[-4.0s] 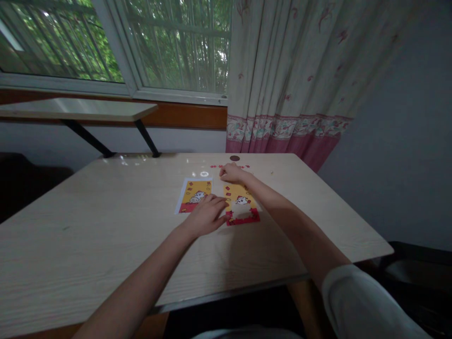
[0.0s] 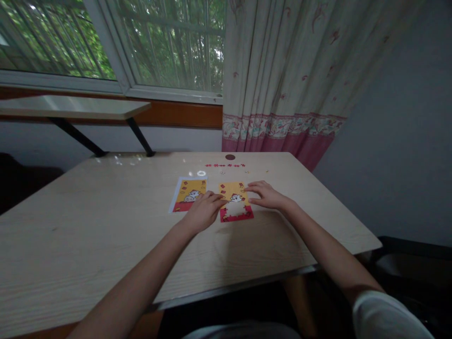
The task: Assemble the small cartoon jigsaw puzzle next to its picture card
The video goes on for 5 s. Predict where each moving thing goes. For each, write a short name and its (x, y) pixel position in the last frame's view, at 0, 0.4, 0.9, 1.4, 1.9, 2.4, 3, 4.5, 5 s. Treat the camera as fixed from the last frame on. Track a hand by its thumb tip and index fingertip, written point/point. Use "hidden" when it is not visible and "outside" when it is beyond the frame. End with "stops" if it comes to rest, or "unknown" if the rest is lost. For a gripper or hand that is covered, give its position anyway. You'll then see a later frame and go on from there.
small yellowish puzzle piece: (267, 171) (267, 171) (267, 171) (267, 171) (261, 175) (255, 178) (254, 184) (239, 191) (245, 199)
left hand: (219, 206)/(228, 202) (225, 213)/(226, 200) (224, 214)/(224, 200) (225, 213)/(225, 200) (224, 211)/(224, 200) (224, 209)/(224, 201) (223, 209)/(224, 202) (222, 194)/(223, 195) (218, 202)/(220, 205)
right hand: (248, 202)/(244, 190) (249, 215)/(241, 191) (249, 214)/(241, 192) (249, 215)/(241, 192) (255, 180)/(252, 175) (259, 182)/(252, 179) (256, 188)/(254, 185) (240, 193)/(240, 193) (246, 202)/(246, 202)

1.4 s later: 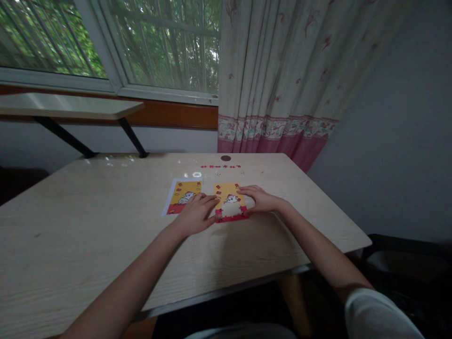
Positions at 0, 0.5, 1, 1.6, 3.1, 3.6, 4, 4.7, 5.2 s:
small yellowish puzzle piece: (263, 172) (256, 176) (251, 179) (249, 185) (234, 192) (241, 201) stops
left hand: (220, 215)/(220, 202) (220, 212)/(219, 202) (219, 211)/(219, 203) (218, 211)/(219, 203) (217, 195)/(219, 197) (213, 204)/(215, 206) (213, 205)/(216, 207) stops
right hand: (245, 216)/(236, 193) (250, 181)/(248, 176) (254, 183)/(248, 180) (252, 189)/(249, 186) (236, 194)/(236, 194) (241, 203)/(242, 203) (238, 202)/(238, 198) (238, 202)/(236, 197) (235, 203)/(236, 194)

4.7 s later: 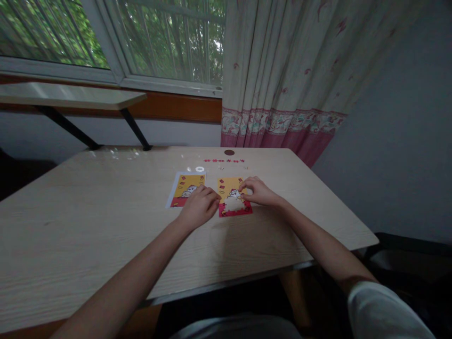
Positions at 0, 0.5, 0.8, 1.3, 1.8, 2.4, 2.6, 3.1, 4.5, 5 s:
small white patterned puzzle piece: (246, 168) (246, 168) (246, 168) (247, 169) (242, 182) (228, 190) (229, 191) (234, 195) stops
left hand: (218, 201)/(222, 201) (218, 201)/(221, 201) (217, 201)/(220, 201) (217, 201)/(220, 201) (222, 199)/(224, 201) (221, 191)/(223, 194) (222, 192)/(223, 195) (214, 200)/(221, 199) (217, 205)/(225, 202) (217, 205)/(223, 203)
right hand: (241, 197)/(239, 192) (238, 198)/(239, 188) (246, 178)/(243, 174) (249, 173)/(248, 172) (244, 186)/(243, 184) (233, 188)/(233, 186) (233, 191)/(232, 190) (233, 197)/(233, 197) (224, 170)/(224, 168) (229, 176)/(229, 174)

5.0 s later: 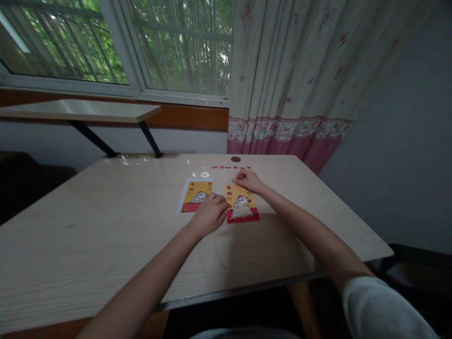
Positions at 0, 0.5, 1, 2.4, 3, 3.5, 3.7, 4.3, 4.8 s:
small white patterned puzzle piece: (234, 180) (250, 191) (248, 195) (238, 204) (236, 198) (249, 189) (251, 189) (244, 203) (243, 203)
left hand: (224, 211)/(230, 209) (224, 211)/(230, 207) (224, 211)/(230, 208) (233, 205)/(234, 208) (234, 199)/(233, 203) (226, 204)/(227, 200) (225, 207)/(226, 201) stops
right hand: (235, 182)/(235, 180) (250, 194)/(249, 189) (250, 197)/(245, 191) (240, 204)/(238, 200) (237, 202)/(239, 196) (250, 194)/(251, 189) (252, 194)/(252, 190) (243, 208)/(243, 204) (242, 206)/(242, 204)

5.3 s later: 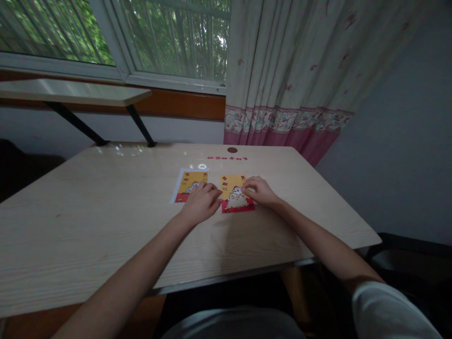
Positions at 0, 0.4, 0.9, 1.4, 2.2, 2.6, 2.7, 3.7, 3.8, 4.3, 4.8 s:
small red puzzle piece: (246, 158) (246, 158) (246, 158) (246, 158) (246, 158) (246, 159) (245, 159) (238, 187) (235, 192) (231, 190) (233, 188)
left hand: (221, 199)/(222, 195) (231, 204)/(234, 197) (232, 203)/(235, 197) (227, 202)/(228, 195) (223, 202)/(224, 194) (225, 203)/(224, 194) (225, 203)/(224, 194) (228, 195)/(230, 197) (230, 195)/(232, 197) (226, 191)/(228, 193) (229, 191)/(229, 187)
right hand: (242, 190)/(241, 191) (241, 192)/(242, 184) (239, 194)/(240, 184) (241, 192)/(241, 183) (247, 179)/(246, 174) (246, 161)/(245, 159) (247, 162)/(246, 160) (239, 192)/(239, 189) stops

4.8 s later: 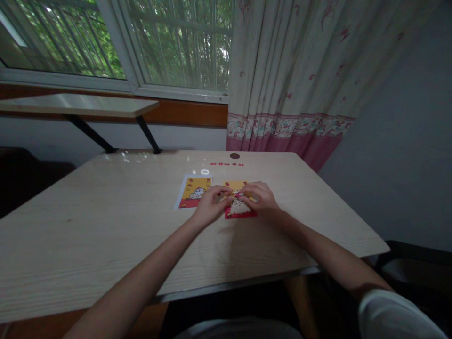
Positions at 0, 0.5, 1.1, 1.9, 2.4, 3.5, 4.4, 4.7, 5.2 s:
small red puzzle piece: (236, 194) (237, 196) (246, 204) stops
small red puzzle piece: (234, 164) (234, 164) (234, 164) (234, 164) (234, 164) (234, 164) (235, 164) (234, 166) (239, 174)
left hand: (232, 197)/(232, 192) (234, 199)/(234, 195) (223, 202)/(225, 201) (224, 203)/(226, 202) stops
right hand: (240, 198)/(240, 193) (239, 199)/(239, 194) (248, 208)/(248, 203) (246, 202)/(247, 199) (246, 202)/(246, 197) (245, 205)/(245, 191) (238, 167)/(237, 165) (235, 166)/(237, 166) (240, 177)/(240, 176)

